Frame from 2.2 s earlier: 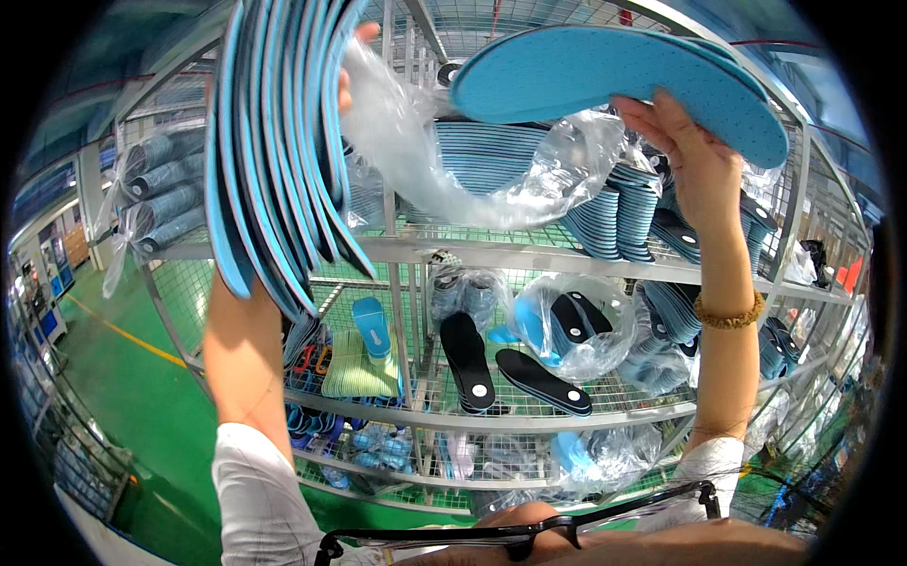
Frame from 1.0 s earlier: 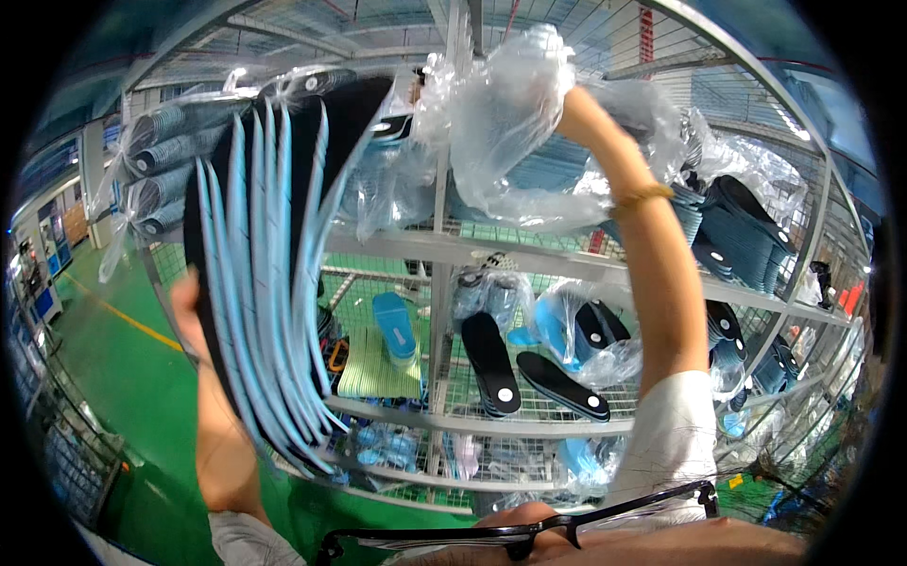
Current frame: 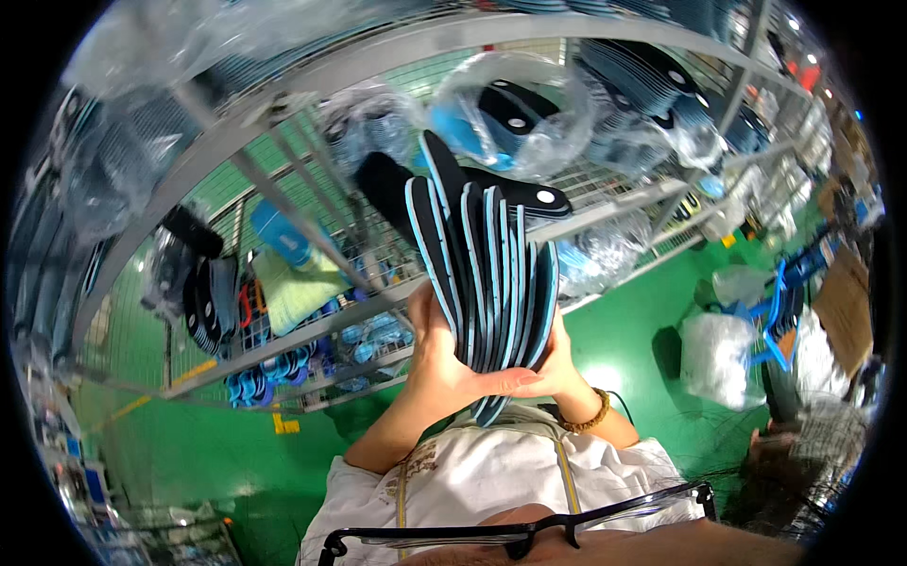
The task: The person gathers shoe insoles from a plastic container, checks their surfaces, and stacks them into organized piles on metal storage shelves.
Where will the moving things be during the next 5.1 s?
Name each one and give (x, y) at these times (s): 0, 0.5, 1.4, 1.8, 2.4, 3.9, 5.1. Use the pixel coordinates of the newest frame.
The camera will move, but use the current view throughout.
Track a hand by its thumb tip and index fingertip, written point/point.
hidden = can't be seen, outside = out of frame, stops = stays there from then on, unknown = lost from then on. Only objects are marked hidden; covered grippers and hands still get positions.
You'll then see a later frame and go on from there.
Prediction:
bunch of black and blue insoles: (482, 276) (521, 282) (540, 286) (562, 275) (569, 273) (202, 419) (609, 272)
black and blue insole: hidden hidden hidden (628, 314) (631, 310) (70, 309) hidden
left hand: (527, 377)/(455, 272) (552, 379)/(508, 271) (576, 379)/(535, 278) (595, 367)/(567, 270) (603, 358)/(567, 265) (226, 462)/(223, 407) (612, 303)/(608, 270)
right hand: (500, 392)/(531, 270) (524, 399)/(554, 274) (550, 403)/(577, 277) (602, 381)/(595, 271) (588, 378)/(603, 271) (98, 307)/(76, 273) (740, 261)/(740, 240)

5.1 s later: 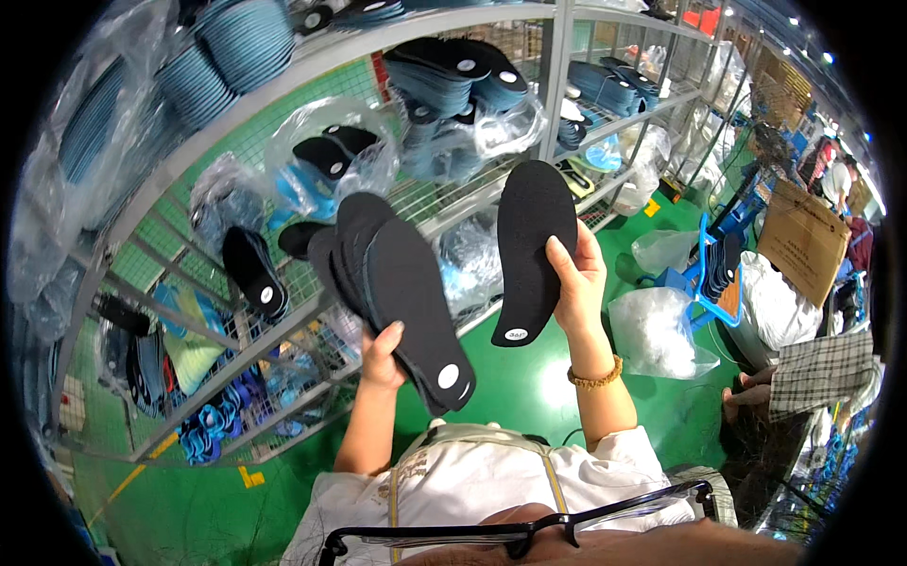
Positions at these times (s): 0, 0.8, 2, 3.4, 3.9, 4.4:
bunch of black and blue insoles: (394, 297) (320, 264) (652, 220) (565, 211) (504, 234) (322, 330)
black and blue insole: (534, 252) outside hidden hidden hidden hidden
left hand: (396, 328)/(402, 294) (311, 300)/(335, 265) (616, 216)/(647, 235) (567, 253)/(565, 228) (466, 292)/(517, 266) (337, 394)/(340, 333)
right hand: (551, 243)/(557, 217) outside (639, 248)/(663, 226) (600, 249)/(625, 203) (541, 285)/(576, 230) (452, 293)/(438, 269)

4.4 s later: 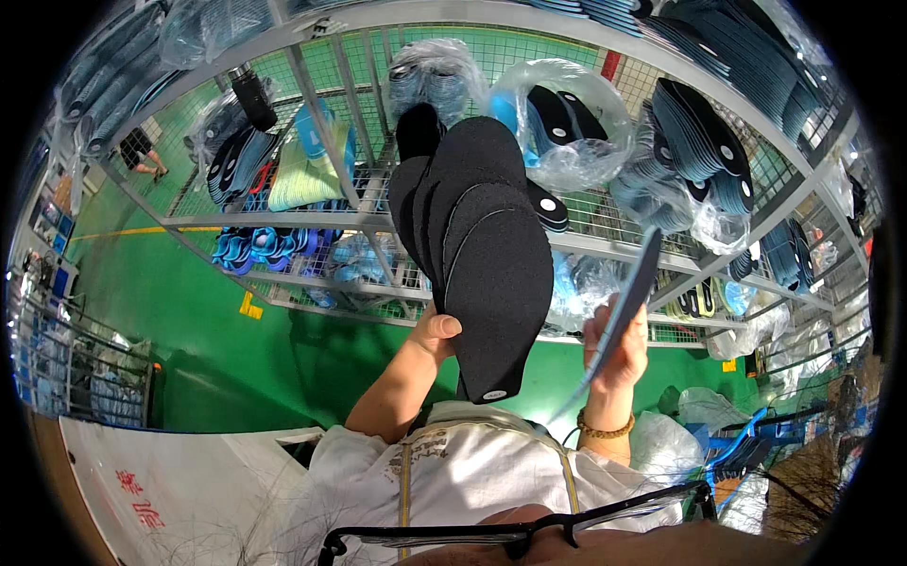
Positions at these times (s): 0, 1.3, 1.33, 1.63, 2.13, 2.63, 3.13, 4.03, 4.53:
bunch of black and blue insoles: (479, 262) (709, 308) (711, 308) (724, 307) (553, 241) (291, 245) (218, 241) (206, 299) (359, 209)
pair of black and blue insoles: (619, 318) (624, 342) (627, 343) (639, 343) (582, 303) (359, 237) (286, 238) (154, 83) hidden
left hand: (454, 328)/(485, 275) (664, 306)/(707, 344) (666, 307)/(708, 343) (688, 306)/(720, 336) (554, 305)/(579, 277) (295, 250)/(321, 233) (239, 265)/(244, 236) (208, 321)/(219, 296) (370, 281)/(374, 222)
right hand: (627, 329)/(624, 299) (647, 390)/(678, 374) (649, 390)/(680, 375) (664, 385)/(694, 370) (621, 302)/(622, 278) (338, 206)/(340, 187) (267, 231)/(264, 222) (138, 58)/(145, 34) (442, 255)/(462, 192)

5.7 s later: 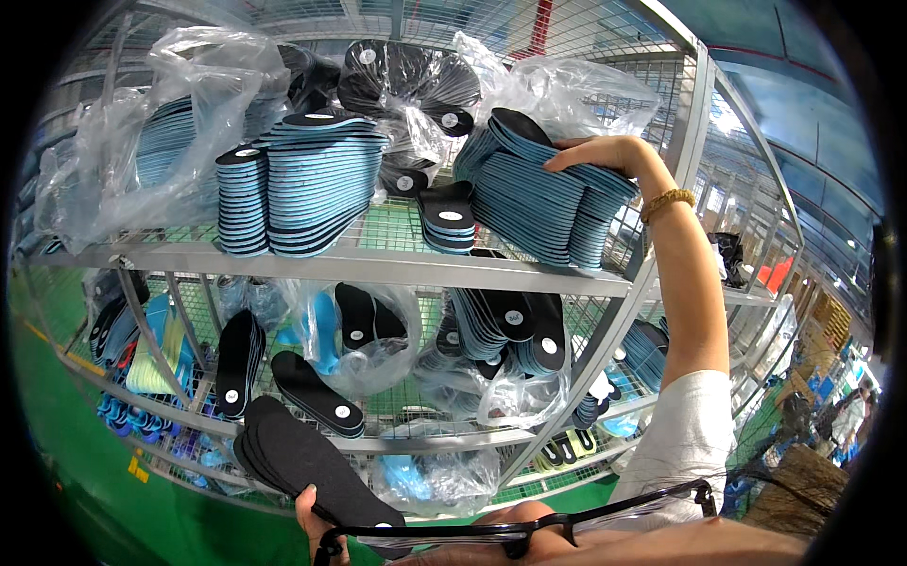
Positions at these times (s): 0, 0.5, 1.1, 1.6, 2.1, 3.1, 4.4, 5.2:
bunch of black and blue insoles: (309, 470) (298, 462) (291, 454) (285, 481) (293, 471) (330, 424) (621, 520) (612, 520)
small stack of black and blue insoles: (556, 151) (547, 98) (512, 118) (538, 102) (554, 156) hidden hidden hidden
left hand: (311, 487)/(326, 465) (290, 478)/(305, 456) (296, 472)/(308, 454) (288, 496)/(296, 474) (284, 493)/(288, 468) (333, 480)/(359, 445) outside/(610, 540) outside/(606, 539)
right hand: (554, 173)/(560, 153) (556, 103)/(565, 76) (532, 150)/(534, 149) (554, 111)/(555, 87) (556, 156)/(566, 155) (362, 493)/(389, 440) (624, 548)/(674, 518) (628, 551)/(671, 530)

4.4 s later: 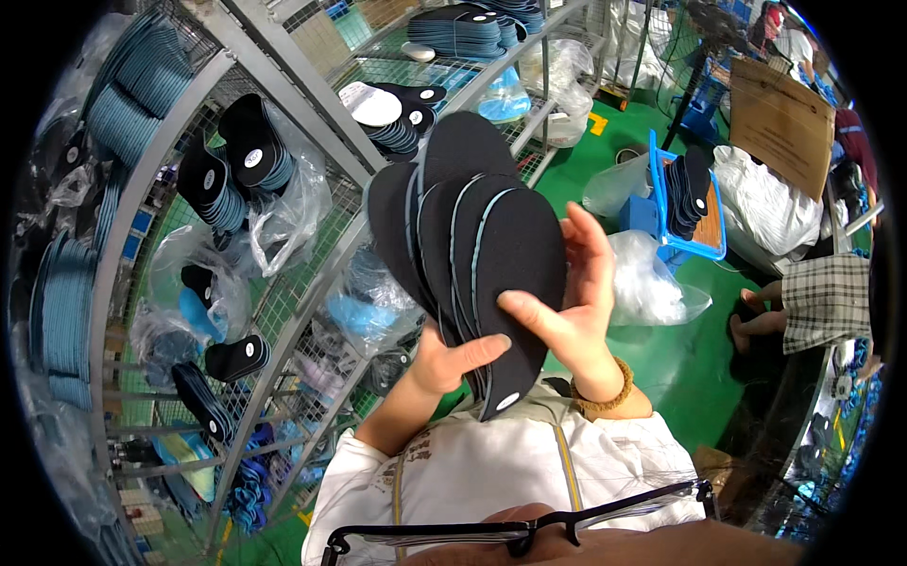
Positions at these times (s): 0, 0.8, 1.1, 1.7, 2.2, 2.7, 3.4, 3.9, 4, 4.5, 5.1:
bunch of black and blue insoles: (475, 262) (460, 271) (423, 265) (376, 284) (366, 291) (307, 330) (275, 372) (246, 376) (245, 375) (261, 370) (275, 372)
few black and blue insoles: hidden hidden hidden (544, 252) (474, 253) (403, 282) (315, 368) (296, 377) (298, 375) (329, 358) (322, 361)
left hand: (498, 343)/(500, 287) (495, 354)/(487, 292) (432, 303)/(444, 267) (393, 335)/(404, 291) (437, 364)/(419, 326) (374, 393)/(354, 373) (267, 381)/(275, 357) (264, 428)/(260, 382) (271, 434)/(262, 387) (296, 447)/(272, 414) (313, 436)/(285, 409)
right hand: (505, 301)/(566, 213) (517, 302)/(573, 235) (496, 311)/(495, 274) (558, 248)/(552, 222) (486, 288)/(477, 256) (412, 314)/(399, 278) (319, 347)/(313, 340) (318, 384)/(308, 364) (325, 388)/(314, 370) (346, 370)/(335, 349) (332, 376)/(324, 355)

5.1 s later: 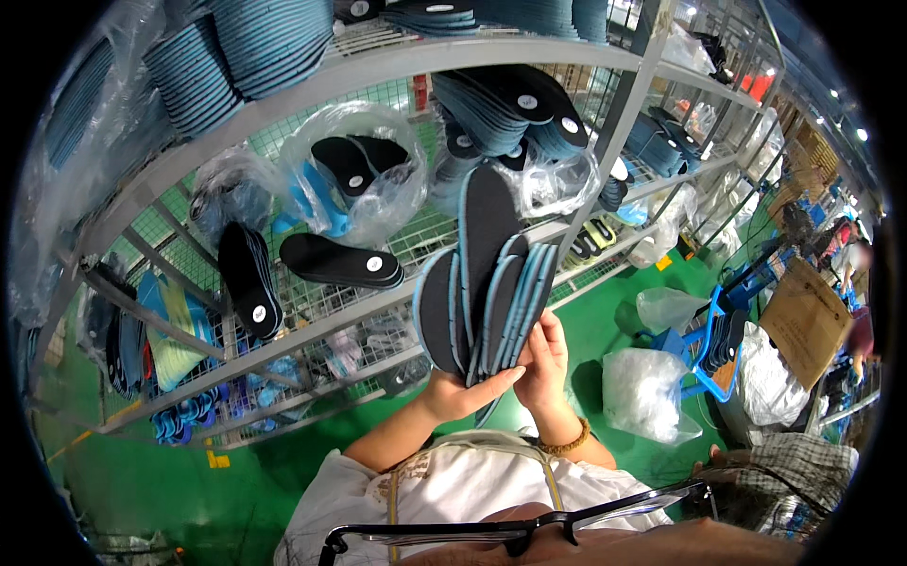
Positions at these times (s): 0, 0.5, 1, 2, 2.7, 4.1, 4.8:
bunch of black and blue insoles: (485, 294) (461, 274) (580, 236) (439, 280) (370, 322) (544, 238) (386, 319)
few black and blue insoles: (530, 311) (601, 293) (652, 300) outside outside outside outside
black and blue insole: hidden hidden hidden hidden hidden (682, 256) (553, 234)
left hand: (511, 375)/(511, 333) (428, 319)/(494, 298) (523, 270)/(596, 235) (418, 311)/(445, 258) (374, 376)/(402, 328) (549, 265)/(559, 252) (401, 337)/(416, 314)
right hand: (537, 329)/(533, 308) (615, 288)/(599, 277) (672, 293)/(664, 298) outside outside (660, 275)/(716, 270) (572, 220)/(602, 178)

